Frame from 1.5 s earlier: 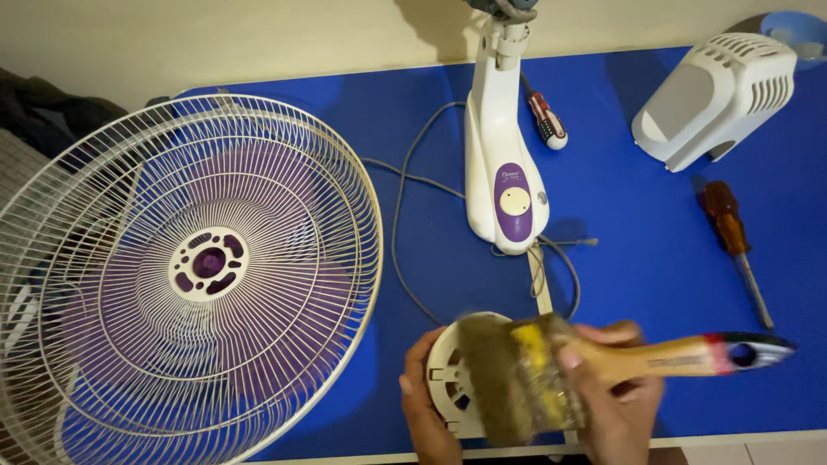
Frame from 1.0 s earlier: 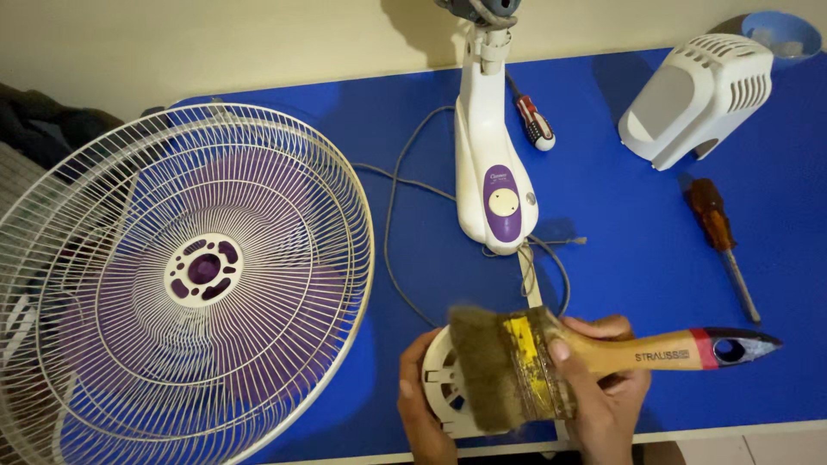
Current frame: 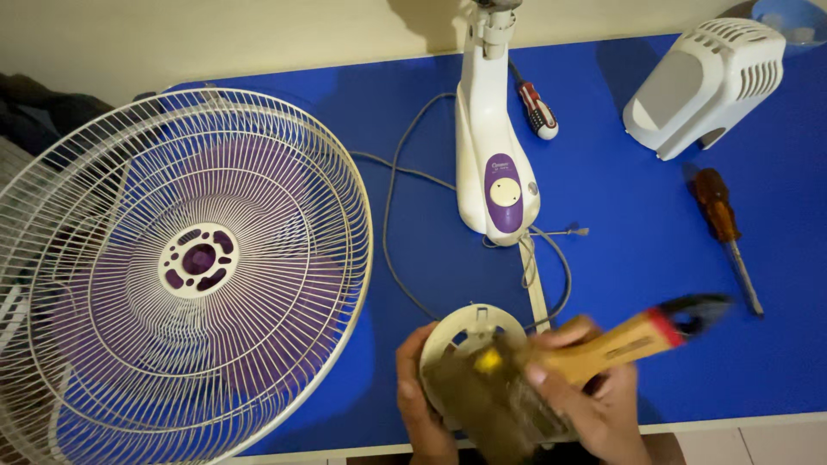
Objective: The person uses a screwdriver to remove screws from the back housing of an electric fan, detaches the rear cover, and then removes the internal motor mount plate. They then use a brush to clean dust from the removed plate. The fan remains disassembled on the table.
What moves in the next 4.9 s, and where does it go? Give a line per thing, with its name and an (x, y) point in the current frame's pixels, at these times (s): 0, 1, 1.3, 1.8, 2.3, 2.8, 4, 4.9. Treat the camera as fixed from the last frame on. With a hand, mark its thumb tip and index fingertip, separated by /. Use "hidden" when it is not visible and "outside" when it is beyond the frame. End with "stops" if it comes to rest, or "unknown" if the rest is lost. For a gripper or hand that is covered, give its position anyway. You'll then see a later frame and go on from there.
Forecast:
round white plastic motor mount plate: (474, 362) (476, 361) (476, 361) (468, 360) (435, 359) (435, 358) (448, 360) (447, 364)
wide paintbrush with wooden handle: (556, 373) (574, 359) (554, 397) (603, 370) (608, 382) (562, 407) (573, 397) (586, 405)
left hand: (397, 377)/(430, 328) (449, 403)/(439, 330) (425, 386)/(426, 325) (443, 371)/(426, 330) (376, 375)/(379, 339) (398, 361)/(379, 340) (443, 360)/(408, 334) (401, 356)/(402, 324)
right hand: (537, 364)/(546, 348) (541, 349)/(559, 335) (521, 397)/(531, 374) (571, 354)/(584, 341) (579, 375)/(586, 357) (544, 406)/(548, 380) (556, 402)/(558, 375) (562, 406)/(564, 378)

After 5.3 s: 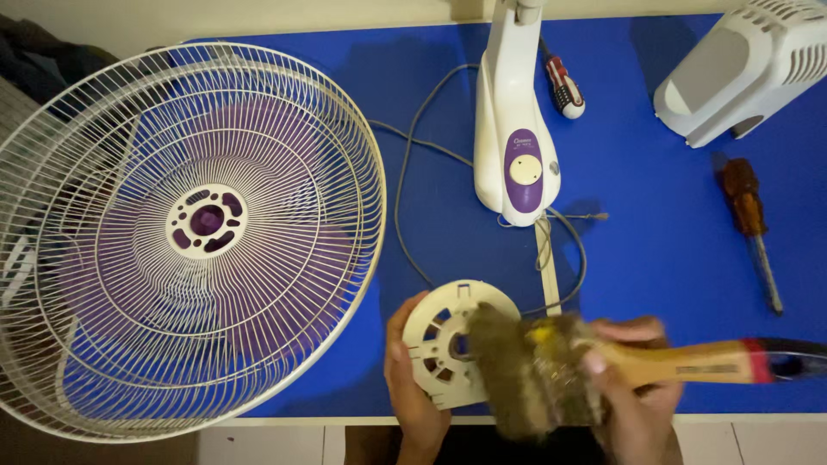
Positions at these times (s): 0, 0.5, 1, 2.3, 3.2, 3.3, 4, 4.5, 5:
round white plastic motor mount plate: (460, 344) (474, 351) (468, 349) (457, 342) (464, 350) (461, 350) (469, 354) stops
wide paintbrush with wooden handle: (618, 367) (620, 369) (635, 361) (611, 383) (649, 376) (642, 386) (623, 401) (653, 382) (619, 405)
left hand: (393, 340)/(421, 299) (404, 344)/(435, 307) (404, 342)/(419, 303) (446, 343)/(409, 310) (465, 353)/(424, 313) (463, 353)/(422, 313) (466, 356)/(437, 315) (469, 361)/(443, 321) (468, 354)/(436, 315)
right hand: (590, 358)/(603, 337) (595, 358)/(596, 340) (615, 346)/(616, 331) (582, 381)/(584, 356) (631, 369)/(635, 351) (618, 375)/(623, 355) (608, 390)/(611, 368) (636, 378)/(640, 358) (596, 403)/(600, 375)

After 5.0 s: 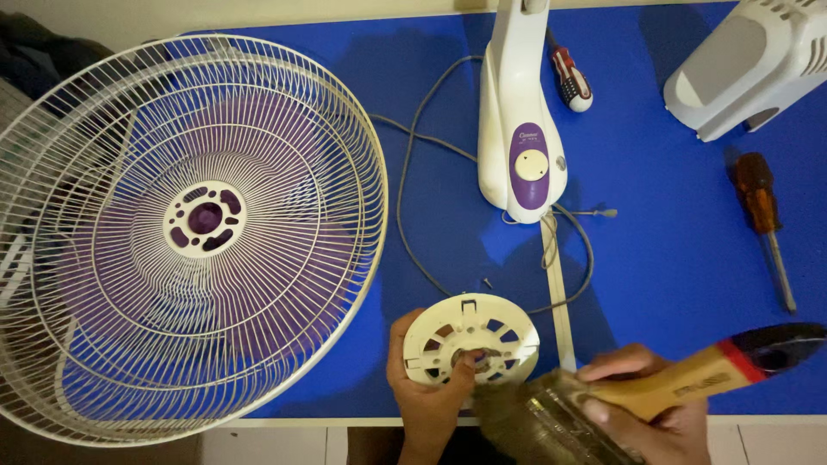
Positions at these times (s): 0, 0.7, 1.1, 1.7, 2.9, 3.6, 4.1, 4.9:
wide paintbrush with wooden handle: (620, 404) (644, 385) (660, 371) (636, 389) (616, 395) (654, 373) (662, 375) (627, 375)
left hand: (468, 353)/(435, 313) (476, 355)/(450, 319) (392, 336)/(446, 305) (389, 336)/(441, 296) (403, 339)/(431, 308) (407, 339)/(438, 310) stops
right hand: (598, 402)/(602, 373) (623, 369)/(628, 353) (644, 358)/(648, 348) (621, 383)/(626, 360) (592, 388)/(598, 361) (637, 364)/(647, 356) (650, 354)/(657, 350) (620, 373)/(639, 338)

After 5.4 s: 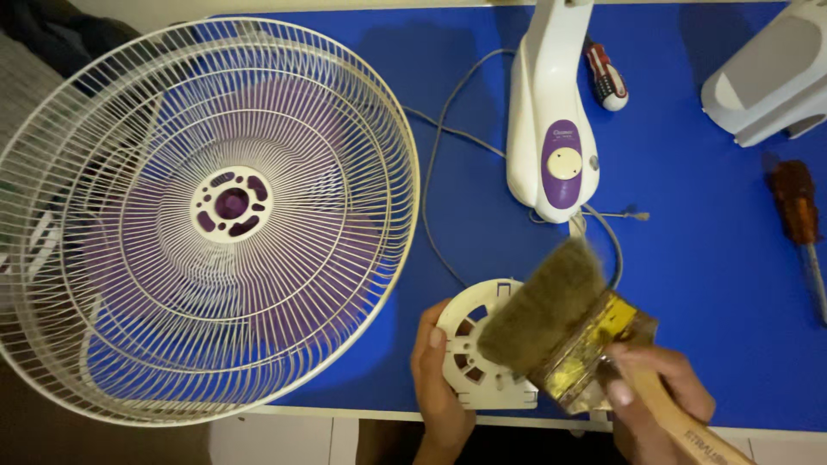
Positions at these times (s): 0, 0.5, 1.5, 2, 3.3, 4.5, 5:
wide paintbrush with wooden handle: (620, 368) (607, 393) (620, 391) (628, 384) (650, 361) (623, 408) (620, 417)
left hand: (430, 331)/(457, 303) (420, 330)/(450, 302) stops
right hand: (609, 384)/(615, 362) (601, 399)/(602, 387) (619, 390)/(620, 383) (639, 376)/(637, 368) (647, 380)/(650, 373) (621, 399)/(617, 393) (612, 412)/(611, 409)

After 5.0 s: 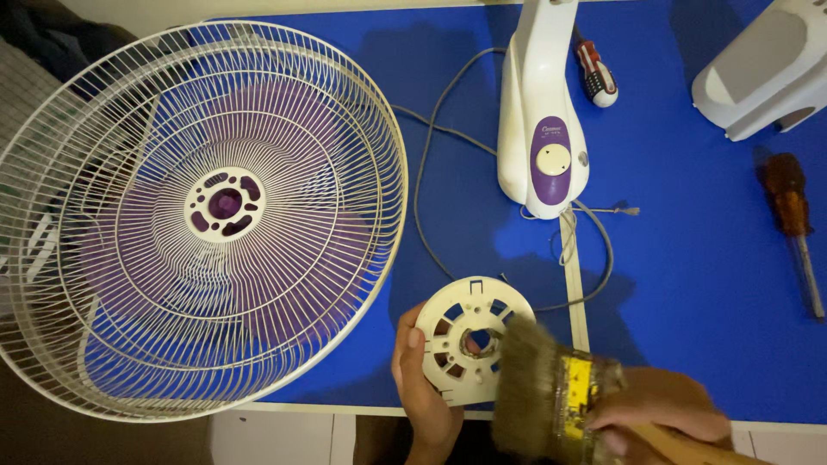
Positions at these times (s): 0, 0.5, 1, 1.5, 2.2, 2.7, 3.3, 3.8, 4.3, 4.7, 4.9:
round white plastic motor mount plate: (474, 341) (471, 340) (471, 340) (473, 340) (514, 279) (505, 279) (511, 291) (537, 263) (495, 202) stops
wide paintbrush with wooden handle: (612, 416) (601, 399) (595, 377) (634, 396) (727, 292) (660, 287) (670, 313) (701, 314) (657, 227) (629, 219) (642, 185)
left hand: (410, 329)/(439, 304) (409, 330)/(436, 305) (409, 329)/(435, 304) (408, 329)/(437, 304) (457, 293)/(462, 265) (455, 271)/(461, 237) (464, 291)/(461, 255) (478, 255)/(486, 209) (445, 179)/(457, 145) (447, 190)/(454, 154) (451, 195)/(454, 159)
right hand: (604, 410)/(604, 407) (589, 409)/(591, 404) (596, 401)/(600, 379) (616, 399)/(625, 359) (702, 304)/(763, 287) (595, 283)/(643, 246) (615, 308)/(656, 269) (649, 305)/(704, 265) (585, 224)/(597, 161) (577, 214)/(606, 170) (600, 193)/(620, 163)

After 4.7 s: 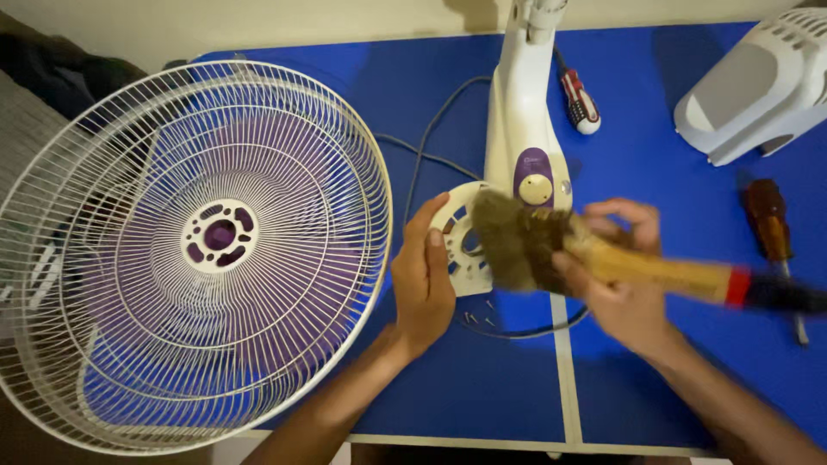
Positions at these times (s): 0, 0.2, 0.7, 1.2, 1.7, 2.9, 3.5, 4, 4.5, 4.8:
round white plastic motor mount plate: (474, 240) (476, 244) (477, 254) (465, 252) (466, 250) (461, 241) (460, 244) (458, 247) (465, 248) (490, 252)
wide paintbrush with wooden handle: (614, 261) (627, 226) (625, 195) (621, 203) (620, 222) (536, 262) (555, 242) (548, 239) (567, 213) (598, 196)
left hand: (435, 233)/(441, 197) (439, 237)/(442, 201) (439, 243)/(443, 206) (431, 242)/(436, 206) (427, 243)/(430, 206) (424, 229)/(438, 198) (422, 233)/(439, 199) (412, 233)/(447, 198) (423, 234)/(445, 199) (440, 236)/(448, 208)
right hand: (564, 254)/(590, 212) (586, 233)/(605, 204) (604, 219)/(733, 160) (620, 249)/(616, 182) (629, 234)/(637, 198) (567, 301)/(550, 263) (579, 288)/(567, 246) (567, 282)/(561, 244) (577, 259)/(575, 219) (599, 251)/(618, 206)

